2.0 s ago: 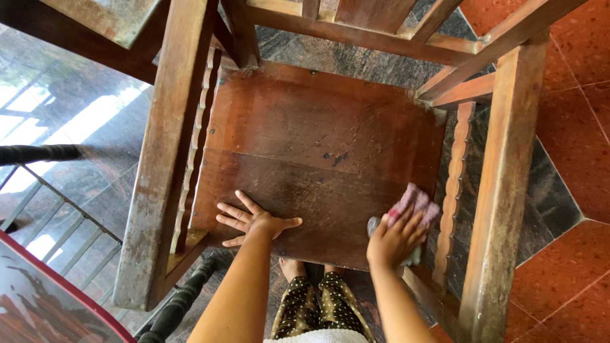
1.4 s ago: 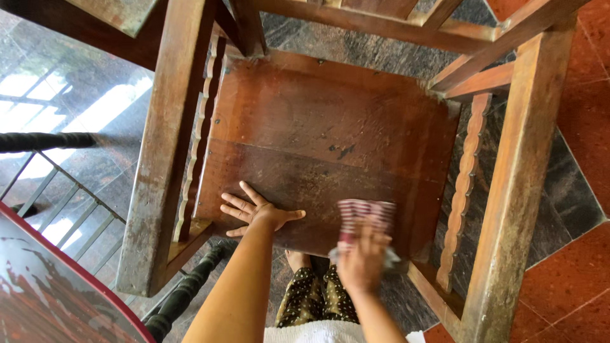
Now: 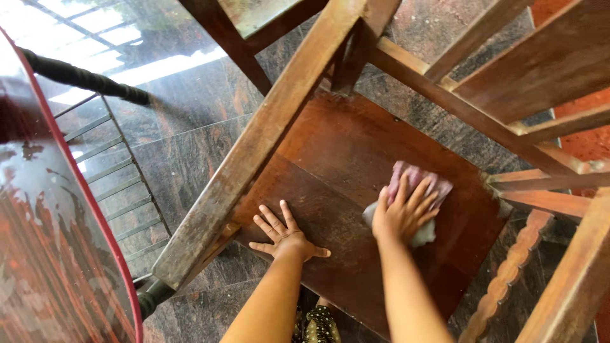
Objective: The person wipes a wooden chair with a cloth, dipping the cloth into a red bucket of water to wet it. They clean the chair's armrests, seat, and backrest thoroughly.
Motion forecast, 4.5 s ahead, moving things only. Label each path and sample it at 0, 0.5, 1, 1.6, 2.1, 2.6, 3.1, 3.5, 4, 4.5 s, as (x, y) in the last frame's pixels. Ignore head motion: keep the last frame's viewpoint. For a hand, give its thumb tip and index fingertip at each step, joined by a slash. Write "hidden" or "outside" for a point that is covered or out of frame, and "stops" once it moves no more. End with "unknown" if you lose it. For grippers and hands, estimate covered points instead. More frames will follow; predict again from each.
pink striped cloth: (412, 198) (352, 225) (384, 159) (390, 146) (343, 207) (381, 144) (353, 136) (444, 174) (337, 178) (482, 232)
right hand: (385, 190)/(409, 171) (336, 236)/(333, 211) (361, 161)/(379, 137) (369, 147)/(379, 124) (328, 222)/(324, 196) (355, 146)/(367, 121) (336, 145)/(336, 125) (421, 170)/(441, 152) (319, 189)/(327, 167) (469, 224)/(498, 222)

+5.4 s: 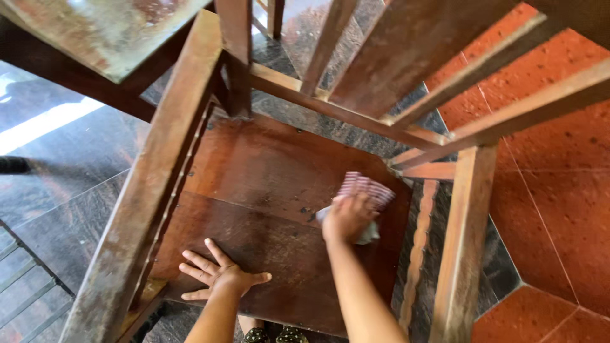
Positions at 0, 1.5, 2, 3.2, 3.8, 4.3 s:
pink striped cloth: (358, 202) (284, 185) (328, 219) (188, 261) (373, 284) (326, 300)
left hand: (272, 277)/(203, 240) (270, 271)/(209, 234) (268, 271)/(203, 234) (203, 336)/(162, 318) (267, 297)/(204, 256) (266, 295)/(200, 255)
right hand: (342, 196)/(358, 182) (275, 204)/(278, 183) (308, 216)/(329, 205) (161, 310)/(152, 276) (357, 273)/(381, 266) (301, 302)/(325, 284)

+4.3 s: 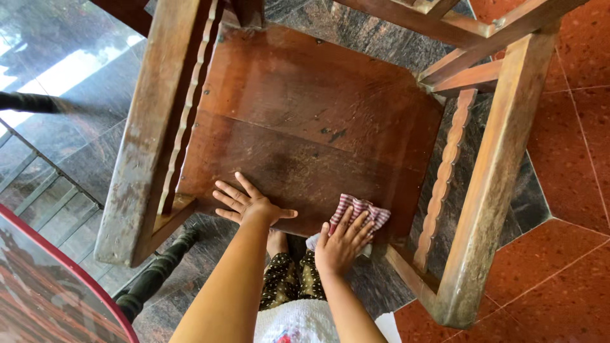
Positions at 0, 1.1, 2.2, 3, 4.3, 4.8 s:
pink striped cloth: (355, 221) (361, 127) (263, 82) (295, 127) (396, 175) (325, 112)
left hand: (296, 214)/(232, 174) (301, 218)/(238, 177) (303, 212)/(242, 172) stops
right hand: (330, 222)/(354, 207) (348, 138)/(358, 113) (232, 107)/(233, 91) (284, 151)/(275, 124) (376, 166)/(400, 151) (311, 127)/(307, 102)

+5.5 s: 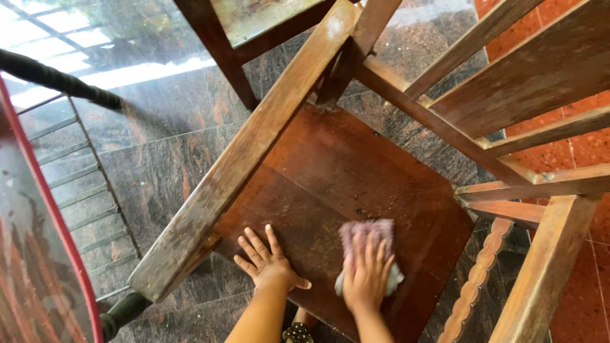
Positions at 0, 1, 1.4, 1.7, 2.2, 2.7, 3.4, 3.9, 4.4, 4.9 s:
pink striped cloth: (368, 252) (362, 277) (422, 187) (369, 241) (391, 197) (319, 239) (318, 241) (120, 297) (199, 195) (191, 236)
left hand: (310, 286)/(264, 225) (310, 286)/(261, 226) (310, 287)/(260, 227) (310, 289)/(261, 227) (313, 290)/(265, 227) (307, 287)/(267, 225) (302, 297)/(261, 232) outside/(211, 338) outside outside
right hand: (352, 252)/(364, 229) (340, 273)/(357, 253) (397, 183)/(415, 168) (346, 245)/(360, 222) (369, 198)/(380, 176) (304, 260)/(300, 231) (310, 253)/(311, 233) (127, 322)/(105, 283) (177, 230)/(178, 188) (173, 262)/(181, 229)

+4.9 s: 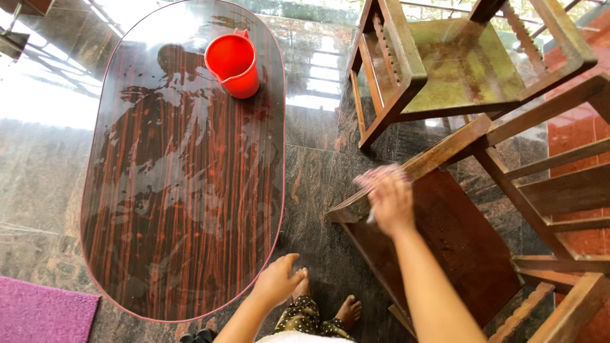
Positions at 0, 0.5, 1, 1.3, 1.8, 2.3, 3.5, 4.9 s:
pink striped cloth: (381, 184) (351, 192) (386, 174) (391, 184) (434, 142) (446, 130) (468, 129) (399, 206)
left hand: (304, 273)/(295, 255) (295, 272)/(286, 254) (299, 278)/(292, 259) (310, 251)/(304, 234) (392, 197)/(381, 160) (393, 191)/(385, 158) (399, 195)/(400, 157) (416, 170)/(417, 166)
right hand: (370, 191)/(372, 180) (345, 199)/(344, 186) (361, 179)/(373, 166) (362, 186)/(382, 171) (413, 147)/(445, 132) (427, 136)/(458, 124) (444, 130)/(478, 119) (391, 175)/(416, 180)

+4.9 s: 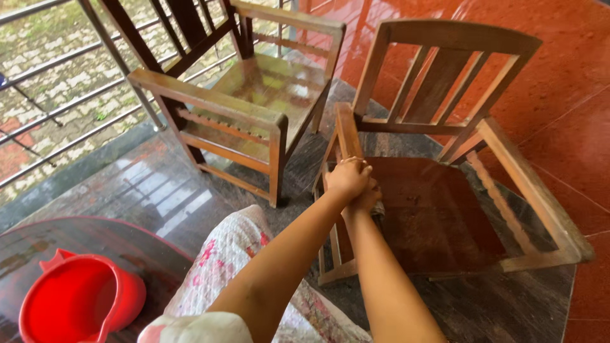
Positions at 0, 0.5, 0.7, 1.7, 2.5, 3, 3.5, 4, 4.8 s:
pink striped cloth: (376, 202) (369, 207) (372, 214) (353, 115) (390, 203) (373, 224) (372, 189) (376, 184) (369, 132)
left hand: (369, 169)/(362, 166) (369, 173)/(365, 165) (375, 176)/(370, 170) (347, 142)/(345, 138) (386, 187)/(373, 169) (398, 186)/(377, 185) (369, 174)/(360, 170) (363, 182)/(356, 174) (349, 173)/(344, 164)
right hand: (347, 189)/(363, 175) (358, 234)/(352, 207) (353, 237)/(355, 218) (353, 126)/(360, 105) (362, 209)/(381, 189) (365, 221)/(386, 214) (353, 205)/(381, 174) (357, 199)/(379, 171) (359, 148)/(379, 117)

